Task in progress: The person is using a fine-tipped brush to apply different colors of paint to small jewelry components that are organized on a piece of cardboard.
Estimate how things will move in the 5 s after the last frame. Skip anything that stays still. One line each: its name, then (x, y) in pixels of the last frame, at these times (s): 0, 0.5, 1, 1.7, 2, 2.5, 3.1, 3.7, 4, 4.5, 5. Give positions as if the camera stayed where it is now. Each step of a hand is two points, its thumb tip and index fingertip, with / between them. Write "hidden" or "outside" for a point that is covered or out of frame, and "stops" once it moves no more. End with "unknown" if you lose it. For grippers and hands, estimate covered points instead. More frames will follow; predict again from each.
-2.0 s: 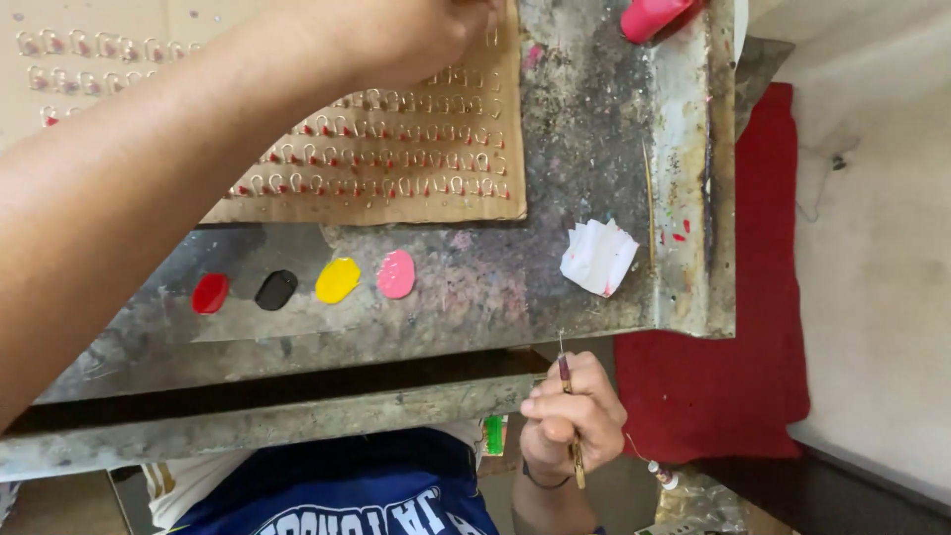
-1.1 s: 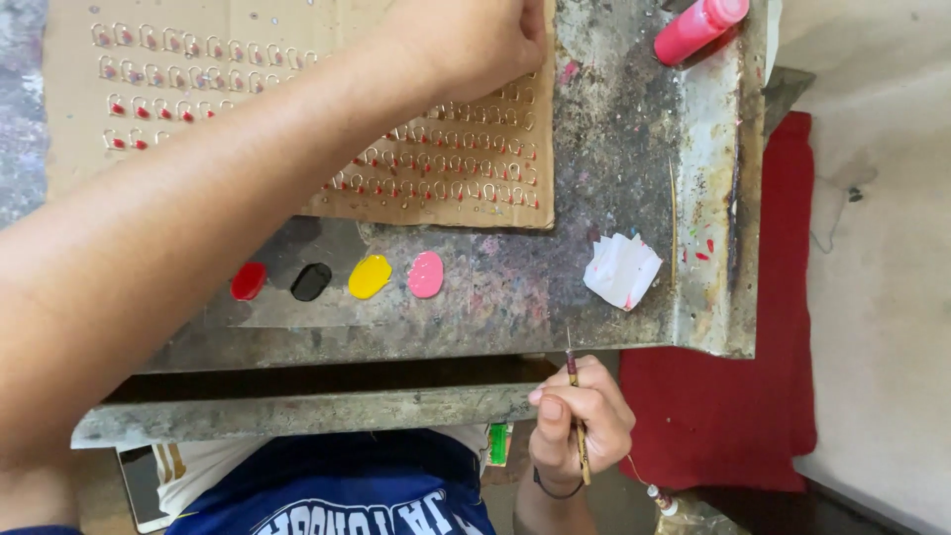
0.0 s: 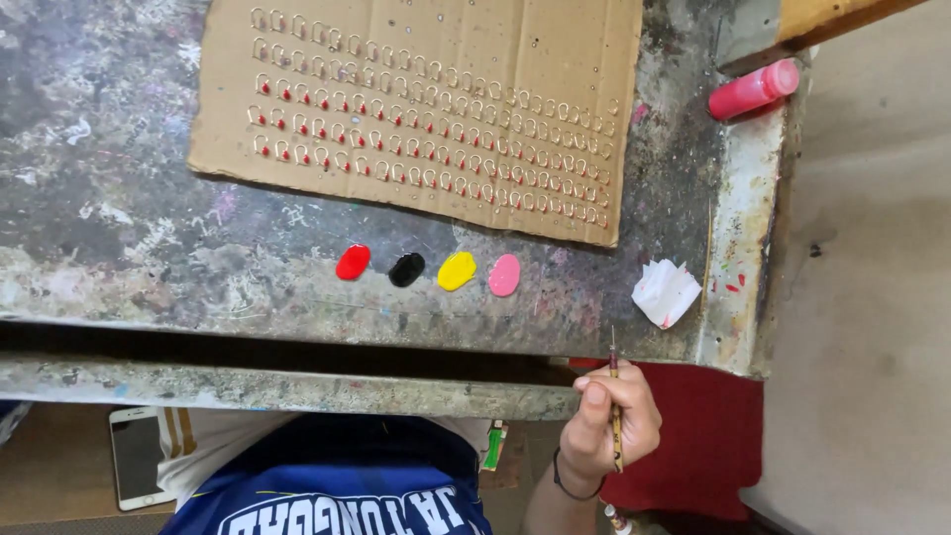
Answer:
fine-tipped brush with yellow patterned handle: (615, 404) (614, 399) (636, 417) (494, 326) (492, 323) (499, 325) (373, 423) (360, 417) stops
small metal jewelry loop: hidden hidden hidden (279, 378) (275, 378) (265, 381) (258, 383) stops
right hand: (600, 385)/(583, 386) (598, 379)/(584, 381) (628, 408)/(632, 367) (472, 308)/(473, 309) (470, 305)/(470, 305) (475, 309)/(483, 305) (334, 411)/(355, 407) (316, 410)/(341, 406) stops

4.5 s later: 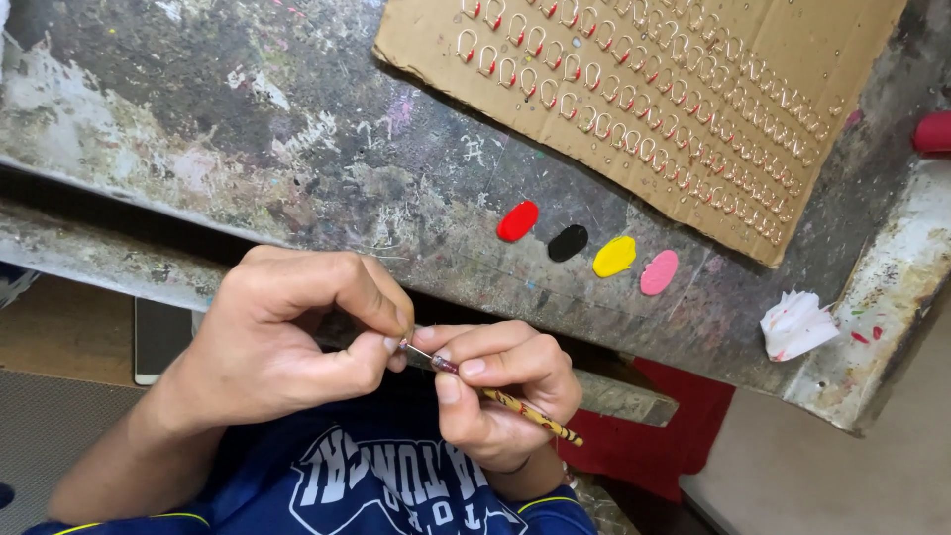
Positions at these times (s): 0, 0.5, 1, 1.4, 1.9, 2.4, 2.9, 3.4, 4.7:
fine-tipped brush with yellow patterned handle: (496, 395) (497, 395) (492, 394) (491, 394) (512, 395) (774, 407) (766, 387) (610, 350) (509, 383)
small metal jewelry loop: (403, 343) (401, 343) (400, 342) (399, 342) (403, 337) (408, 314) (412, 314) (413, 321) (428, 317)
left hand: (392, 326)/(381, 348) (390, 327)/(380, 344) (385, 326)/(375, 345) (385, 326)/(375, 344) (400, 325)/(383, 339) (400, 317)/(389, 319) (401, 313)/(386, 318) (402, 318)/(390, 333) (417, 316)/(405, 323)
right hand: (442, 374)/(473, 376) (444, 375)/(478, 376) (437, 373)/(468, 374) (436, 374)/(467, 374) (466, 379)/(501, 375) (782, 349)/(792, 369) (766, 346)/(779, 356) (572, 308)/(588, 309) (469, 358)/(503, 365)

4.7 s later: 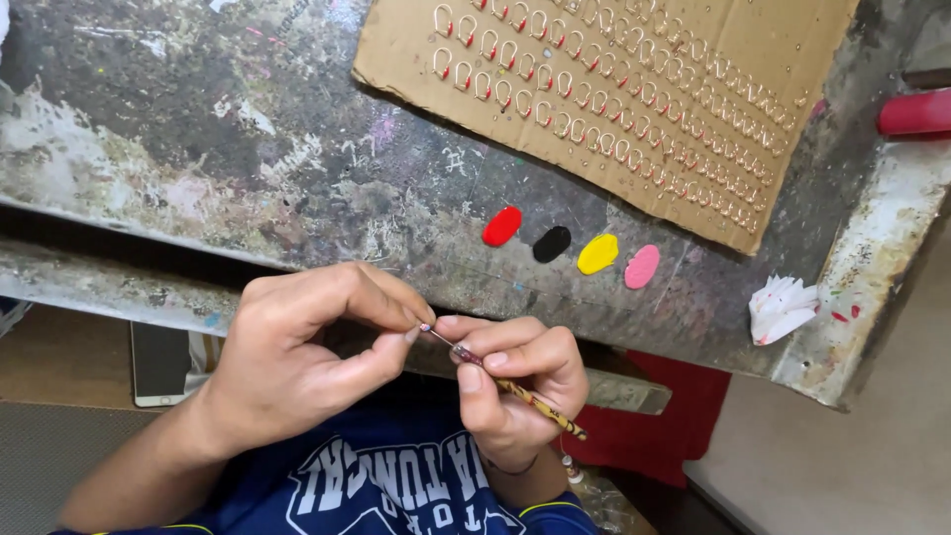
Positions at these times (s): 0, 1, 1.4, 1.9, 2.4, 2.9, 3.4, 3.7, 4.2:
fine-tipped brush with yellow patterned handle: (505, 385) (505, 382) (504, 382) (504, 380) (503, 381) (513, 384) (646, 430) (641, 413) (669, 420)
small metal jewelry loop: (423, 327) (424, 326) (424, 327) (423, 326) (422, 326) (423, 326) (465, 346) (787, 198) hidden
left hand: (413, 327)/(402, 334) (414, 324)/(405, 333) (416, 328)/(402, 335) (414, 325)/(402, 334) (414, 327)/(400, 333) (415, 326)/(402, 333) (461, 341)/(458, 342) (629, 350)/(629, 344) outside
right hand: (465, 364)/(498, 368) (464, 362)/(496, 366) (464, 362)/(496, 365) (463, 361)/(494, 364) (462, 361)/(491, 363) (474, 368)/(504, 367) (605, 402)/(627, 405) (599, 385)/(624, 390) (635, 400)/(654, 398)

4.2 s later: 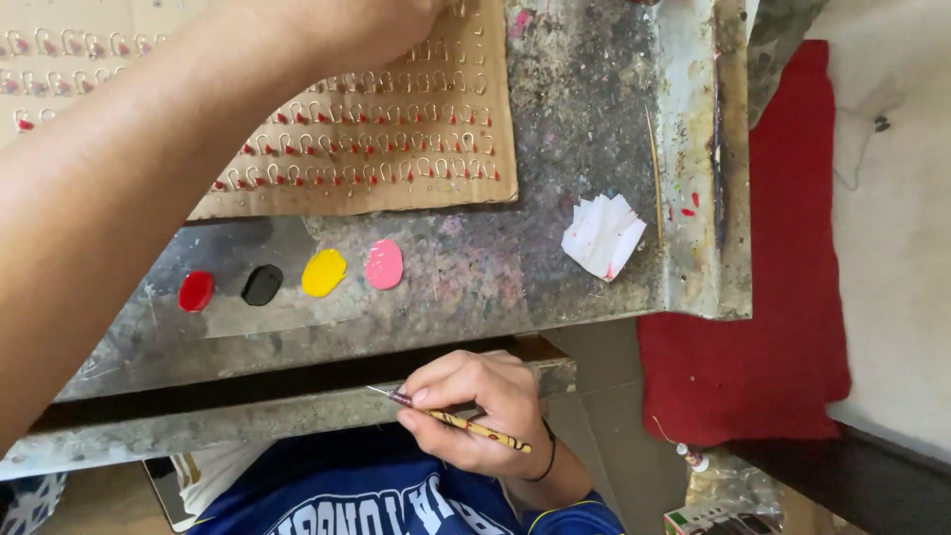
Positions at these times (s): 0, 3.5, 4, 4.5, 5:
fine-tipped brush with yellow patterned handle: (450, 419) (552, 397) (363, 352) (351, 335) (353, 335)
small metal jewelry loop: hidden outside (197, 448) (190, 437) (174, 441)
left hand: (190, 79)/(194, 74) outside (186, 449)/(193, 451) (182, 437)/(185, 448) (169, 439)/(160, 452)
right hand: (399, 411)/(421, 401) (520, 367)/(534, 362) (331, 328)/(321, 335) (320, 309)/(314, 322) (320, 311)/(318, 319)

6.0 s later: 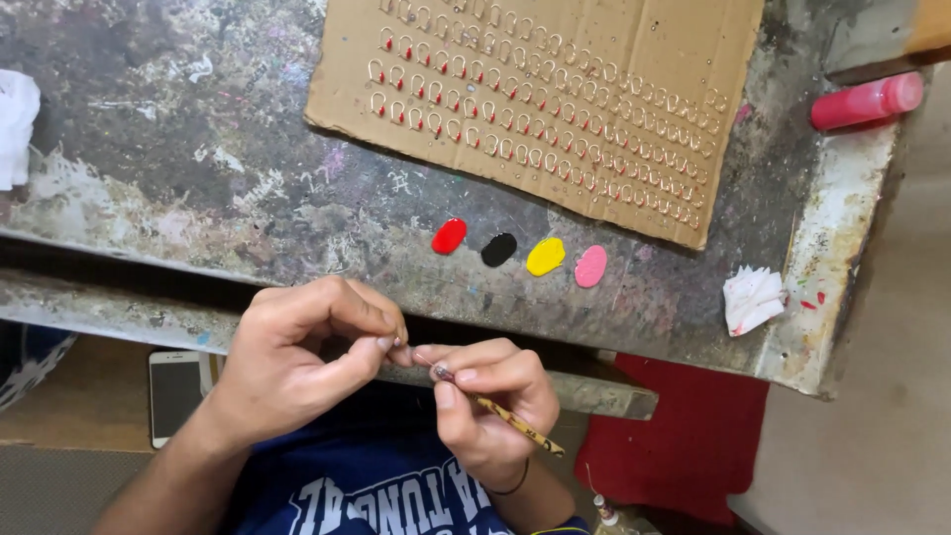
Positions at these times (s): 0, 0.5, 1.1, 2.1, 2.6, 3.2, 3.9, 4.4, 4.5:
fine-tipped brush with yellow patterned handle: (493, 407) (480, 390) (475, 387) (475, 390) (473, 390) (472, 390) (752, 396) (735, 392) (748, 422)
small metal jewelry loop: (397, 340) (396, 340) (394, 339) (394, 339) (393, 338) (393, 338) (385, 342) (359, 331) (359, 327)
left hand: (386, 340)/(380, 341) (389, 338)/(379, 341) (386, 337)/(378, 339) (383, 335)/(378, 338) (383, 335)/(374, 340) (384, 335)/(375, 340) (379, 341)/(369, 344) (349, 332)/(337, 338) (347, 330)/(340, 334)
right hand: (443, 379)/(466, 385) (429, 368)/(451, 372) (423, 365)/(443, 369) (424, 369)/(444, 368) (419, 370)/(439, 369) (419, 370)/(440, 368) (748, 339)/(751, 358) (735, 345)/(752, 354) (745, 371)/(753, 385)

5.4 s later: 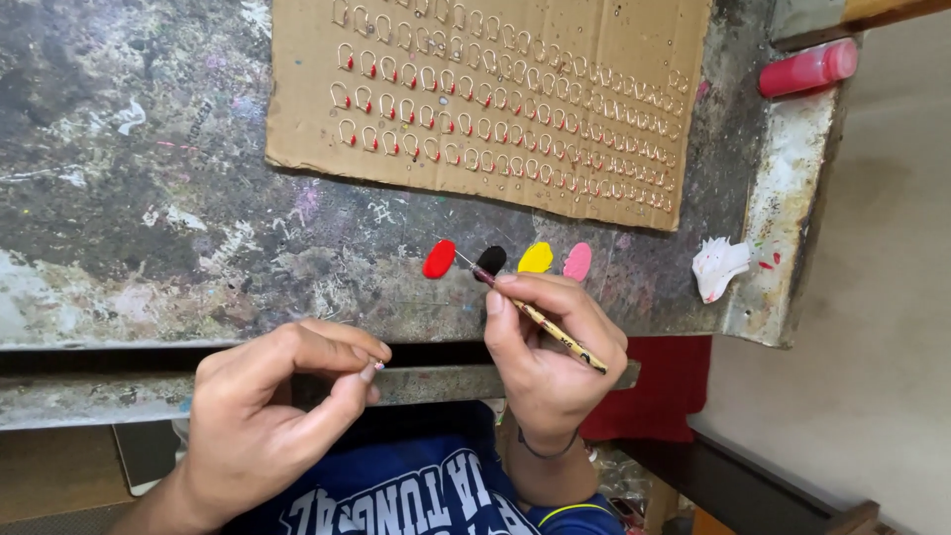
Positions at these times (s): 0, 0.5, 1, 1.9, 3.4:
fine-tipped brush with yellow patterned handle: (532, 314) (512, 411) (485, 399) stops
small metal jewelry loop: (377, 364) (384, 372) (399, 364) stops
left hand: (366, 365)/(360, 374) (378, 377)/(363, 384) (387, 368)/(379, 374) stops
right hand: (499, 287)/(505, 286) (490, 402)/(485, 386) (438, 386)/(465, 386) (436, 387)/(462, 384) (431, 389)/(455, 385)

